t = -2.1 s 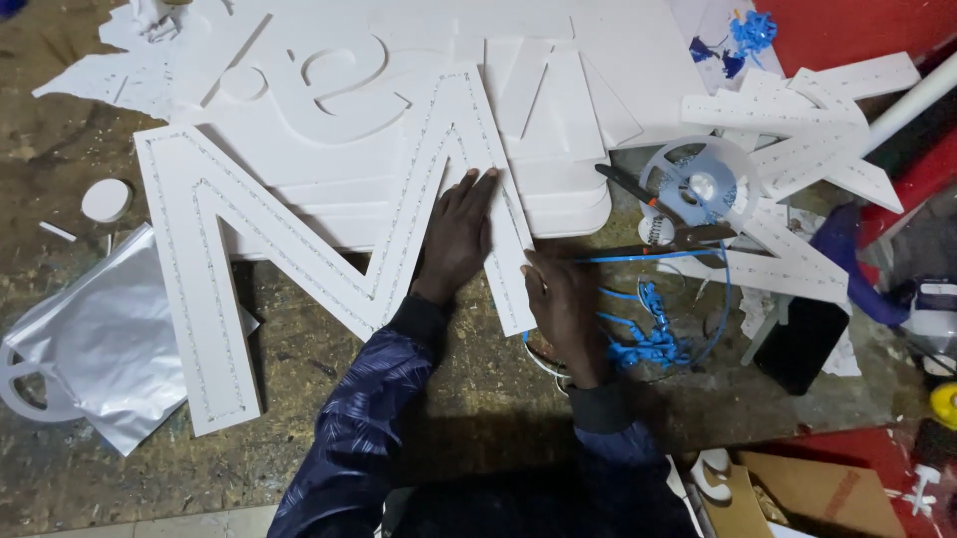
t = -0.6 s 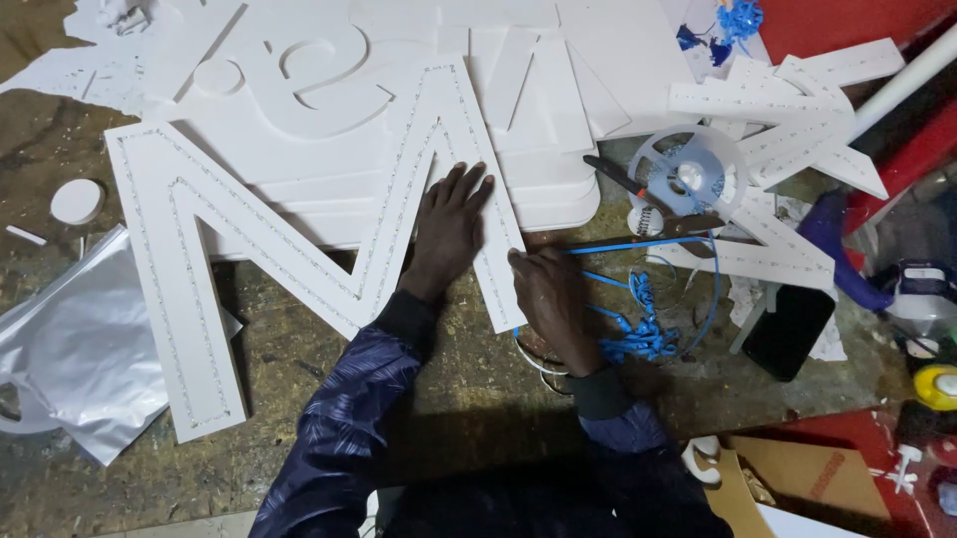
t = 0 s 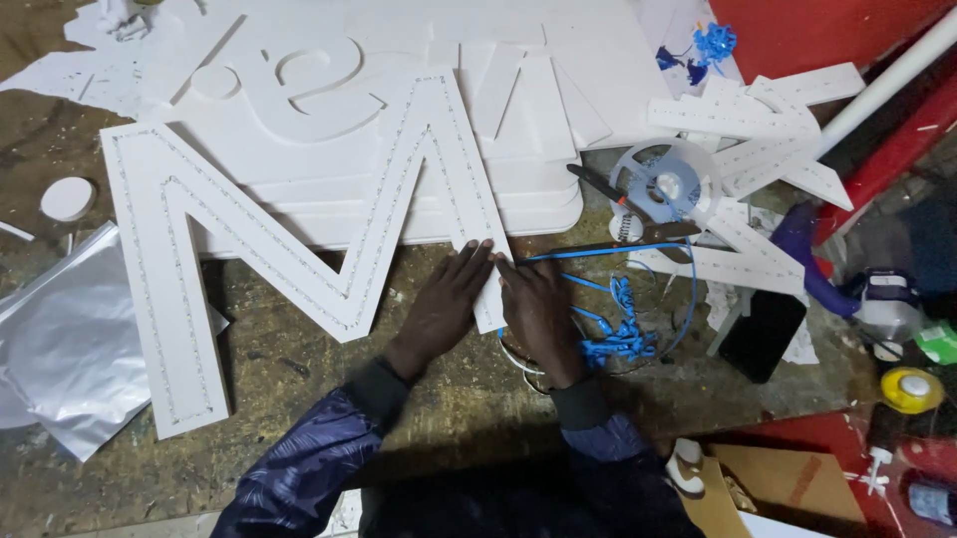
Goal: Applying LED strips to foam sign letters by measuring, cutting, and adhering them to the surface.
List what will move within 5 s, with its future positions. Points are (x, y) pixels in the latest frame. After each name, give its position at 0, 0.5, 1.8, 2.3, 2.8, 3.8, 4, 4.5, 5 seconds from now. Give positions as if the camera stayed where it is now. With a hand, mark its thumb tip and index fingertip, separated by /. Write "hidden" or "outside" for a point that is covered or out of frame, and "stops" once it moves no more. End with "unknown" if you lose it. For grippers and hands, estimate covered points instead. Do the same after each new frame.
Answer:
large white foam letter M: (341, 299) (339, 298) (339, 299) (348, 295) (340, 257) (367, 152) stops
metal snips with black and orange handles: (643, 224) (643, 224) (643, 224) (643, 224) (643, 224) (643, 224) (651, 233) (652, 234) (620, 219)
white LED strip with blue backing: (517, 359) (514, 357) (518, 362) (522, 370) (515, 365) (618, 256) (619, 255) (632, 253) (635, 261)
left hand: (465, 310)/(496, 260) (461, 306)/(493, 255) (492, 336)/(517, 311) (476, 308)/(477, 266) (493, 267)/(464, 220) (621, 248)/(639, 204) (609, 253)/(628, 204) (607, 236)/(636, 199) (606, 223)/(605, 188)
right hand: (502, 283)/(492, 260) (523, 316)/(514, 303) (534, 336)/(531, 311) (532, 318)/(529, 296) (531, 311)/(531, 288) (626, 260)/(630, 235) (629, 261)/(634, 249) (636, 252)/(641, 247) (665, 261)/(695, 264)

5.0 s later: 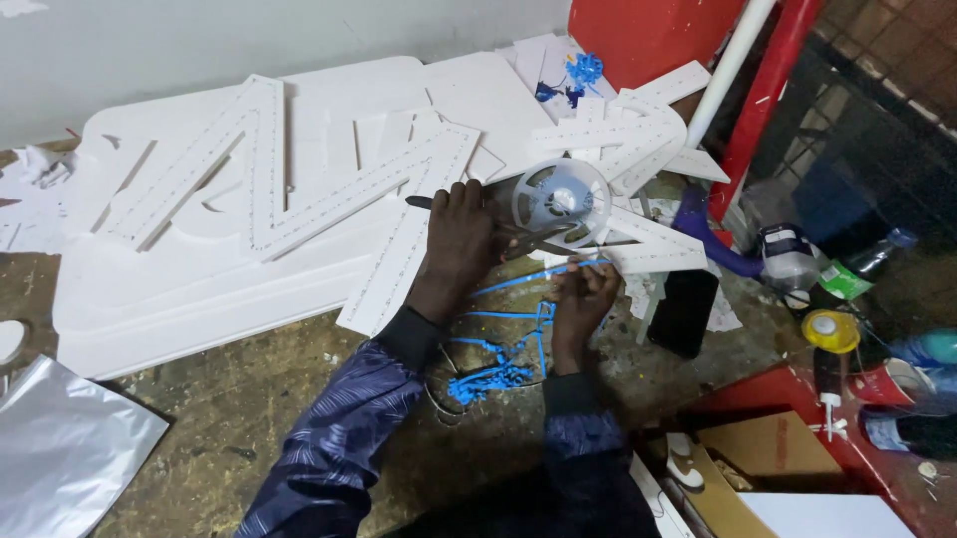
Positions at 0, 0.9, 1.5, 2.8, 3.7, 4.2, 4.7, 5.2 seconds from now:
metal snips with black and orange handles: (516, 239) (497, 237) (468, 240) (445, 326) (430, 340) (430, 337) (443, 361) (434, 363)
white LED strip with blue backing: (546, 273) (465, 296) (465, 296) (419, 355) (409, 358) (408, 360) (413, 367) (407, 369)
left hand: (504, 246)/(493, 216) (476, 248)/(465, 245) (455, 254)/(457, 253) (371, 339)/(377, 345) (357, 343)/(363, 345) (365, 346)/(369, 351) stops
right hand: (570, 267)/(597, 264) (513, 264)/(504, 247) (502, 269)/(498, 251) (462, 369)/(456, 340) (445, 372)/(452, 349) (443, 368)/(453, 347) (463, 387)/(480, 378) (449, 382)/(478, 383)

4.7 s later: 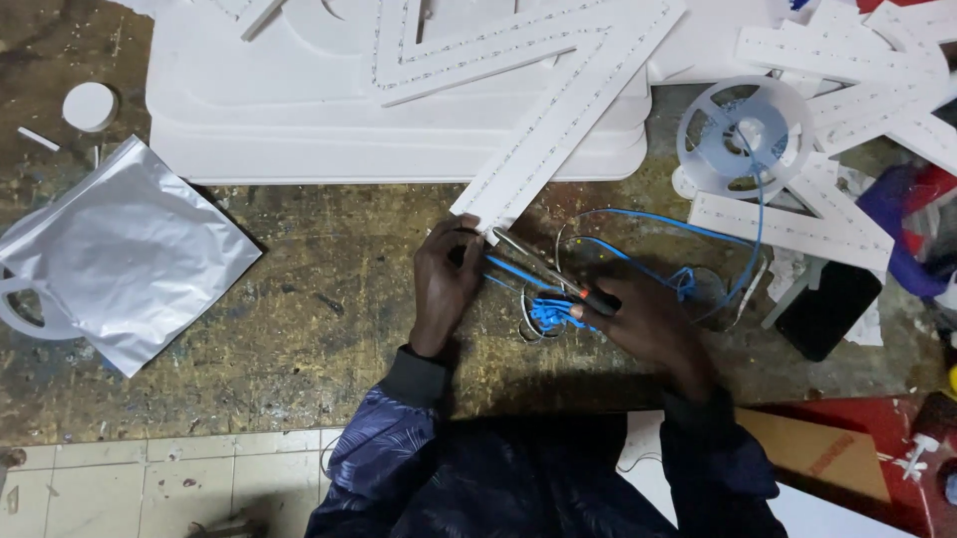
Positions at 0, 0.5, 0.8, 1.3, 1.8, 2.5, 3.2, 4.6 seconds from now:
metal snips with black and orange handles: (556, 278) (548, 274) (550, 269) (545, 266) (544, 264) (540, 261) (586, 250) (623, 261)
white LED strip with blue backing: (511, 271) (506, 270) (503, 272) (500, 270) (500, 268) (500, 268) (497, 260) (490, 265)
left hand: (482, 240)/(481, 249) (482, 240)/(482, 247) (485, 239)/(485, 246) (484, 237)/(482, 246) (483, 237)/(483, 245) (480, 236)/(481, 244) (472, 224)/(478, 235) (482, 227)/(455, 226)
right hand: (576, 315)/(593, 310) (563, 304)/(590, 314) (562, 308)/(606, 317) (561, 305)/(599, 319) (564, 307)/(603, 317) (561, 295)/(591, 310) (595, 296)/(601, 302) (606, 317)/(638, 253)

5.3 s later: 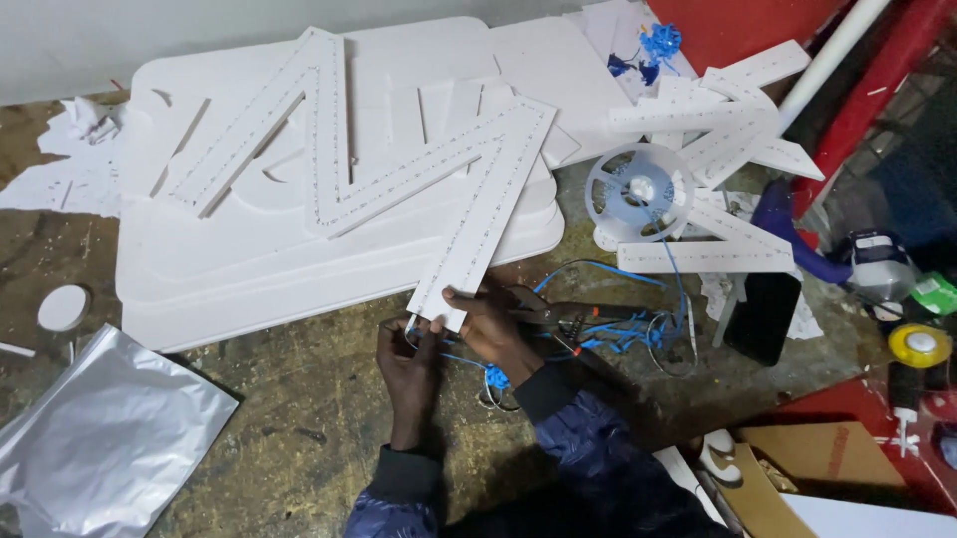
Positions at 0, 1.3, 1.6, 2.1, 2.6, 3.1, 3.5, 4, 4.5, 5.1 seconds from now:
large white foam letter M: (344, 209) (651, 136) (619, 134) stops
white LED strip with blue backing: (456, 356) (475, 340) (490, 316) (463, 313) (415, 299) (486, 330) (559, 280) (515, 275) (442, 282) (440, 301)
tangle of blue backing tape: (499, 375) (499, 375) (499, 375) (499, 375) (499, 375) (499, 375) (499, 375) (491, 318) (424, 343) (423, 301)
left hand: (435, 320)/(413, 327) (460, 329)/(459, 321) (489, 323)/(487, 299) (450, 318)/(460, 311) (319, 312)/(323, 313) (476, 296)/(477, 273) (449, 278)/(452, 262) (500, 304)/(505, 314) (385, 279)/(412, 277) (381, 274)/(374, 284)
right hand: (436, 293)/(438, 279) (661, 276)/(715, 270) (508, 327)/(499, 306) (476, 316)/(480, 269) (613, 235)/(614, 236) (572, 281)/(584, 261) (554, 300)/(538, 298) (544, 257)/(545, 214) (498, 358)/(501, 321) (538, 314)/(540, 311)

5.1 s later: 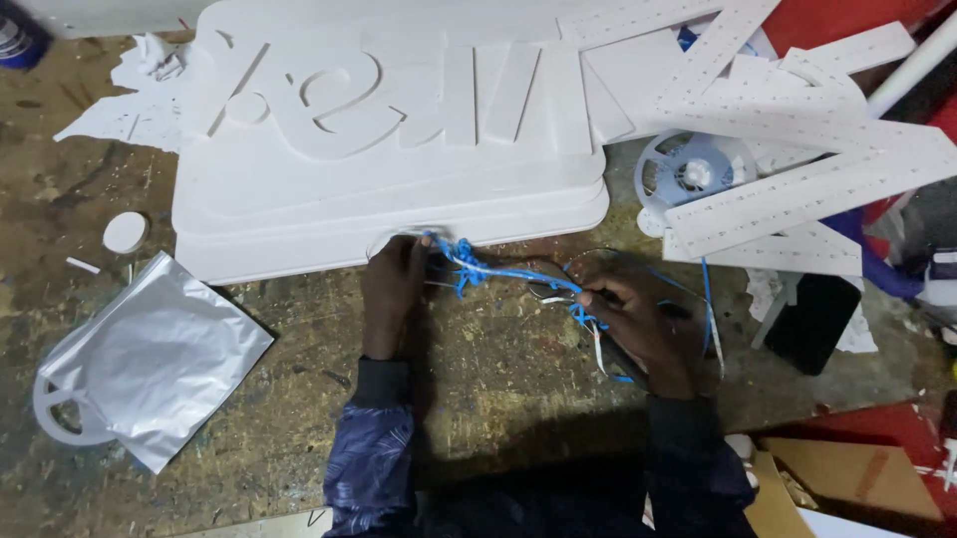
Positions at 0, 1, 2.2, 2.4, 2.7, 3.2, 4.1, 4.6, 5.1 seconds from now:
white LED strip with blue backing: (481, 269) (491, 317) (529, 308) (525, 308) (506, 294) (520, 305) (702, 291) (684, 315) (604, 327)
tangle of blue backing tape: (467, 266) (466, 282) (477, 321) (494, 313) (502, 309) (485, 321) (415, 287) (455, 305) (490, 305)
left hand: (427, 235)/(418, 245) (481, 352)/(489, 330) (487, 306)/(481, 318) (483, 327)/(487, 319) (492, 336)/(508, 300) (484, 311)/(484, 335) (323, 241)/(327, 253) (533, 324)/(529, 295) (508, 328)/(493, 291)
right hand: (579, 294)/(581, 291) (483, 359)/(479, 341) (570, 316)/(567, 315) (588, 307)/(580, 305) (537, 316)/(537, 265) (543, 296)/(531, 290) (732, 268)/(720, 261) (644, 285)/(635, 282) (612, 278)/(597, 270)

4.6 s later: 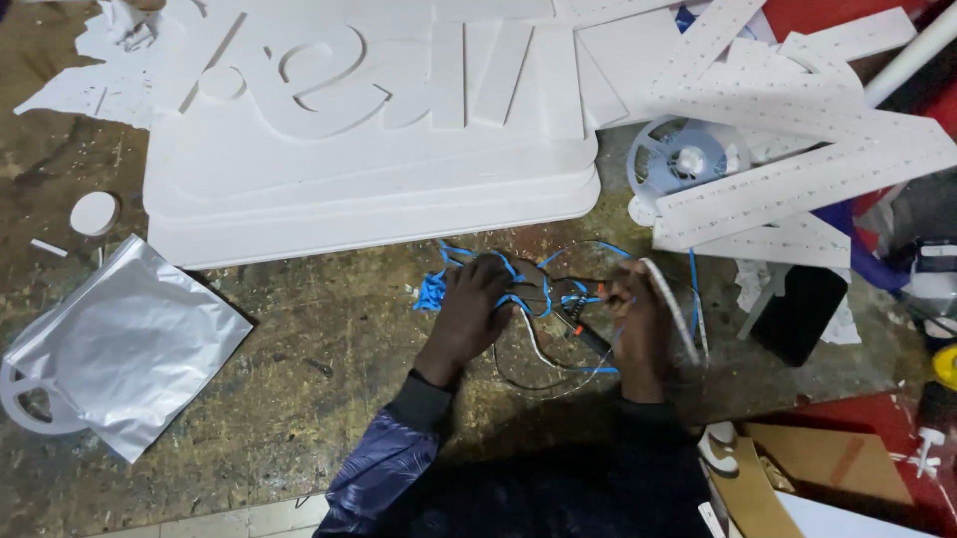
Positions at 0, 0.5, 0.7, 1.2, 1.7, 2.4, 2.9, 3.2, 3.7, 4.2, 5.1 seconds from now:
white LED strip with blue backing: (668, 302) (588, 314) (590, 319) (616, 324) (547, 333) (515, 295) (516, 283) (518, 276) (511, 274) (441, 246) (571, 277)
tangle of blue backing tape: (437, 290) (473, 291) (481, 293) (587, 286) (592, 293) stops
left hand: (517, 310)/(514, 280) (490, 314)/(476, 276) (475, 302)/(481, 279) (566, 300)/(586, 270) (544, 315)/(551, 305) (518, 271)/(511, 289) (521, 271)/(516, 290) (527, 277)/(521, 297) (527, 276)/(517, 297) (395, 229)/(413, 233) (566, 270)/(559, 286)
right hand: (630, 272)/(621, 268) (598, 264)/(583, 256) (591, 271)/(578, 263) (624, 271)/(611, 261) (561, 279)/(549, 270) (521, 320)/(516, 321) (531, 312)/(518, 300) (538, 309)/(527, 302) (563, 320)/(551, 315) (808, 305)/(890, 339) (581, 263)/(563, 255)

